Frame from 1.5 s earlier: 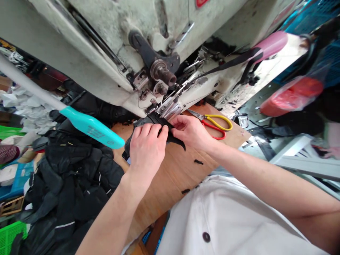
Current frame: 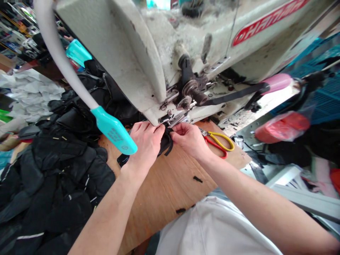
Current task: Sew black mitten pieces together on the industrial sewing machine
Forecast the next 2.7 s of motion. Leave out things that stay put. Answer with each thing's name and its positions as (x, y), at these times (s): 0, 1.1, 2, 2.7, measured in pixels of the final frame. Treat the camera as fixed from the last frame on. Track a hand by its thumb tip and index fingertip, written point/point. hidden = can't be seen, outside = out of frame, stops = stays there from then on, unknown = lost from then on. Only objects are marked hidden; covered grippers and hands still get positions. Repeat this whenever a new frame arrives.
left hand: (159, 131)/(165, 128) (170, 144)/(170, 133) (169, 160)/(167, 143) (153, 138)/(157, 130)
right hand: (172, 136)/(172, 136) (177, 147)/(175, 142) (175, 139)/(176, 136) (171, 144)/(179, 150)

